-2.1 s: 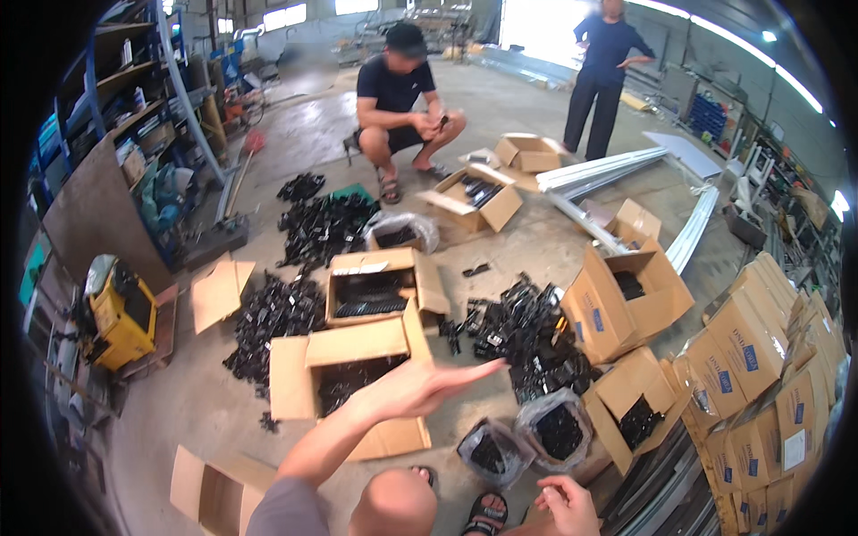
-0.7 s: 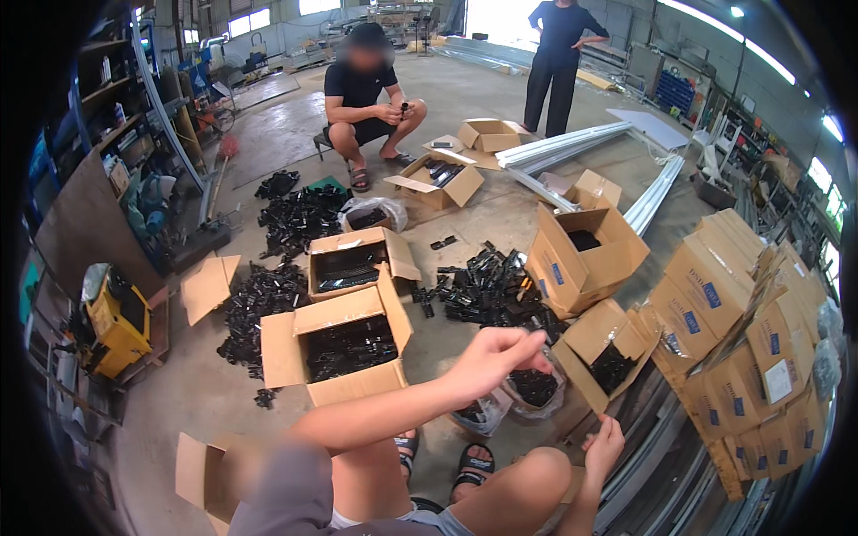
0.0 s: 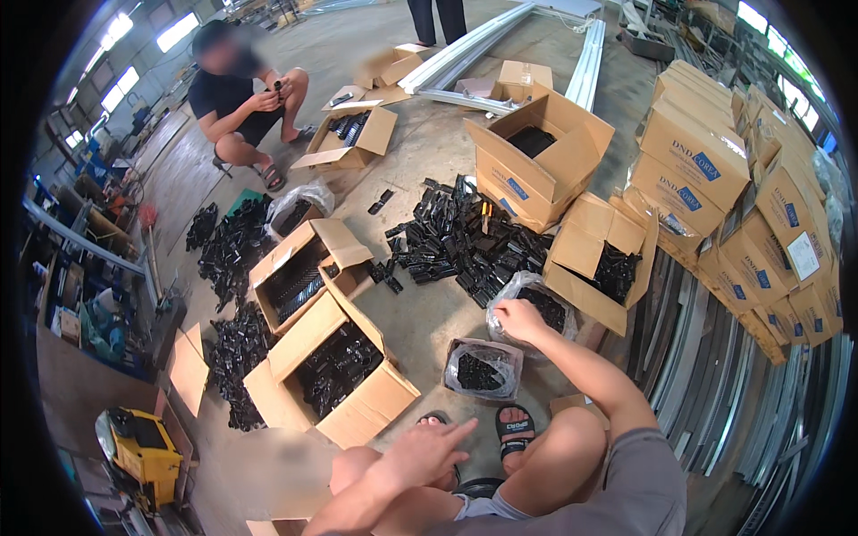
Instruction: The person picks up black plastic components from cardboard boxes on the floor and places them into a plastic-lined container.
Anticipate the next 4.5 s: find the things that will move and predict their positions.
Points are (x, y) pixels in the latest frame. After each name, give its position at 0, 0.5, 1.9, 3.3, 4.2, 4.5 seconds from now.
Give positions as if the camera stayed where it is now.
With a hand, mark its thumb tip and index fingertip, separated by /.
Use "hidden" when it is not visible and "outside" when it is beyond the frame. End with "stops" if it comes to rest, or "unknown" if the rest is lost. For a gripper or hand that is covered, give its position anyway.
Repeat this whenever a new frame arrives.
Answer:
black pipe joint clamp: hidden hidden (474, 289) (476, 377) (516, 373) (512, 355)
left hand: (463, 455)/(473, 424) (476, 437)/(487, 401) (466, 416)/(464, 372) (472, 359)/(491, 356) (512, 369)/(511, 348) (515, 369)/(507, 346)
right hand: (500, 310)/(500, 309) (480, 292)/(482, 291) (477, 299)/(479, 296) (504, 373)/(508, 361) (523, 343)/(520, 348) (525, 350)/(519, 344)

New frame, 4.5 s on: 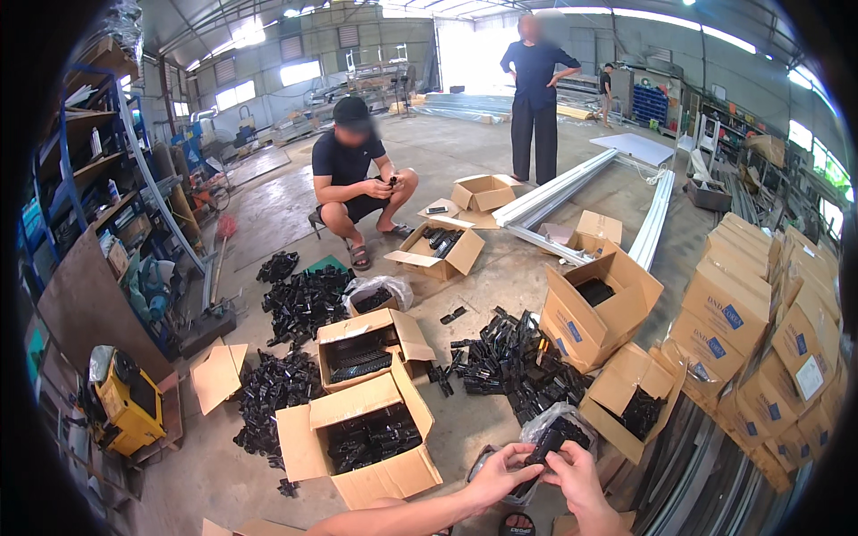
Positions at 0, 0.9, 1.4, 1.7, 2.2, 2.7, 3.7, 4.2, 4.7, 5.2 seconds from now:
black pipe joint clamp: (539, 456) (539, 453) (539, 455) (538, 464) (540, 466) (537, 467) (535, 469) (535, 470) (531, 473) (525, 475)
left hand: (540, 465)/(536, 449) (530, 461)/(534, 442) (535, 468)/(541, 447) (527, 489)/(540, 449) (527, 495)/(542, 445) (528, 502)/(540, 449) (524, 492)/(532, 481) (526, 499)/(530, 484) stops

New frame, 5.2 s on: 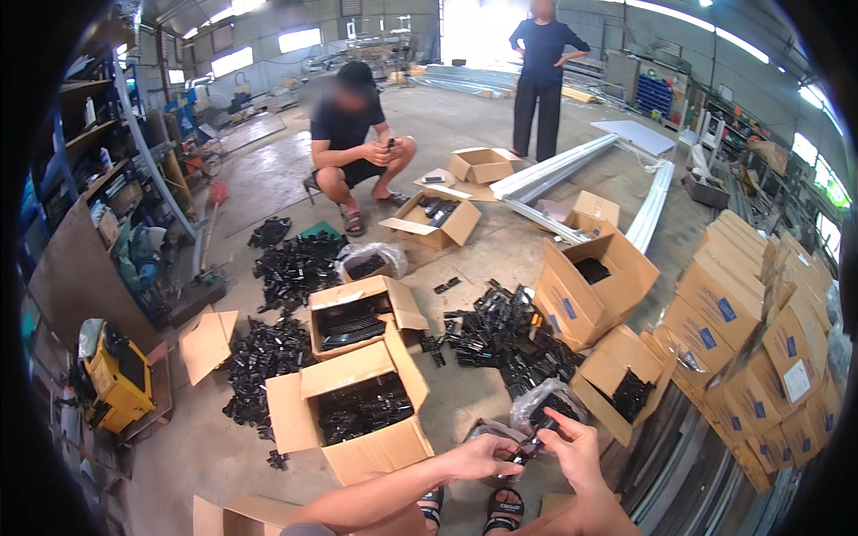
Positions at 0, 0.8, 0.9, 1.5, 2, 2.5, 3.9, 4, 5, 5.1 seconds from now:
black pipe joint clamp: (526, 449) (487, 419) (479, 424) (468, 428) (476, 423) (482, 425) (489, 423) (490, 423) (499, 411) (500, 408)
left hand: (523, 471)/(526, 462) (474, 442)/(470, 429) (461, 444)/(457, 432) (449, 445)/(451, 425) (458, 444)/(470, 414) (463, 442)/(474, 400) (467, 437)/(484, 394) (467, 437)/(485, 394) (486, 435)/(500, 393) (489, 433)/(500, 392)
right hand: (542, 433)/(546, 412) (560, 417)/(558, 415) (542, 437)/(542, 436) (549, 424)/(553, 418) (556, 421)/(557, 419) (506, 411)/(507, 406) (504, 422)/(506, 414) (504, 424)/(507, 414) (523, 399)/(519, 388) (526, 397)/(522, 387)

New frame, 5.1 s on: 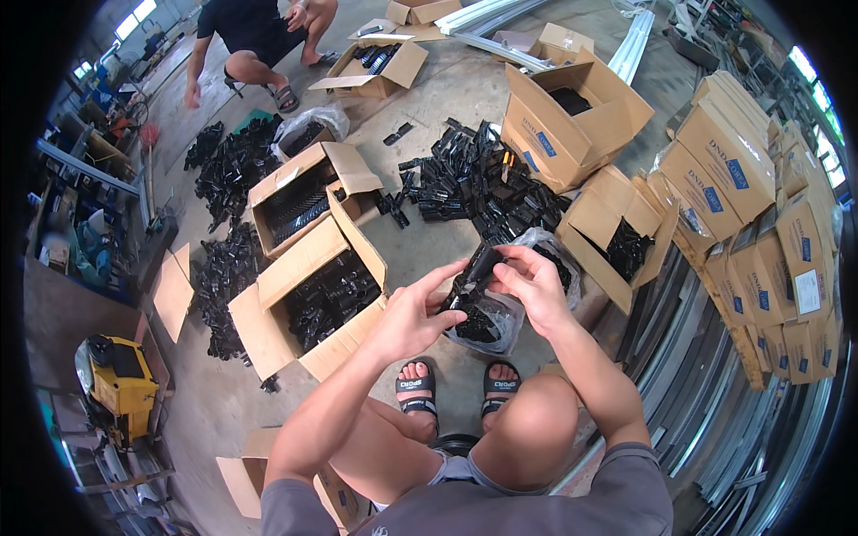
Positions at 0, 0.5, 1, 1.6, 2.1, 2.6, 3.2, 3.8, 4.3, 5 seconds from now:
black pipe joint clamp: (468, 283) (479, 292) (479, 296) (432, 263) (415, 265) (432, 255) (483, 275) (488, 276) stops
left hand: (458, 320)/(465, 262) (466, 325)/(475, 268) (470, 331)/(479, 272) (424, 285)/(421, 247) (400, 286)/(406, 247) (418, 283)/(418, 237) (479, 315)/(462, 240) (485, 318)/(468, 241) (487, 315)/(472, 243) (489, 320)/(474, 247)
right hand: (499, 266)/(493, 251) (508, 271)/(505, 250) (507, 274)/(503, 255) (489, 299)/(490, 298) (469, 317)/(472, 312) (483, 300)/(486, 296) (507, 263)/(510, 246) (513, 264)/(515, 250) (527, 264)/(521, 249) (518, 271)/(522, 262)

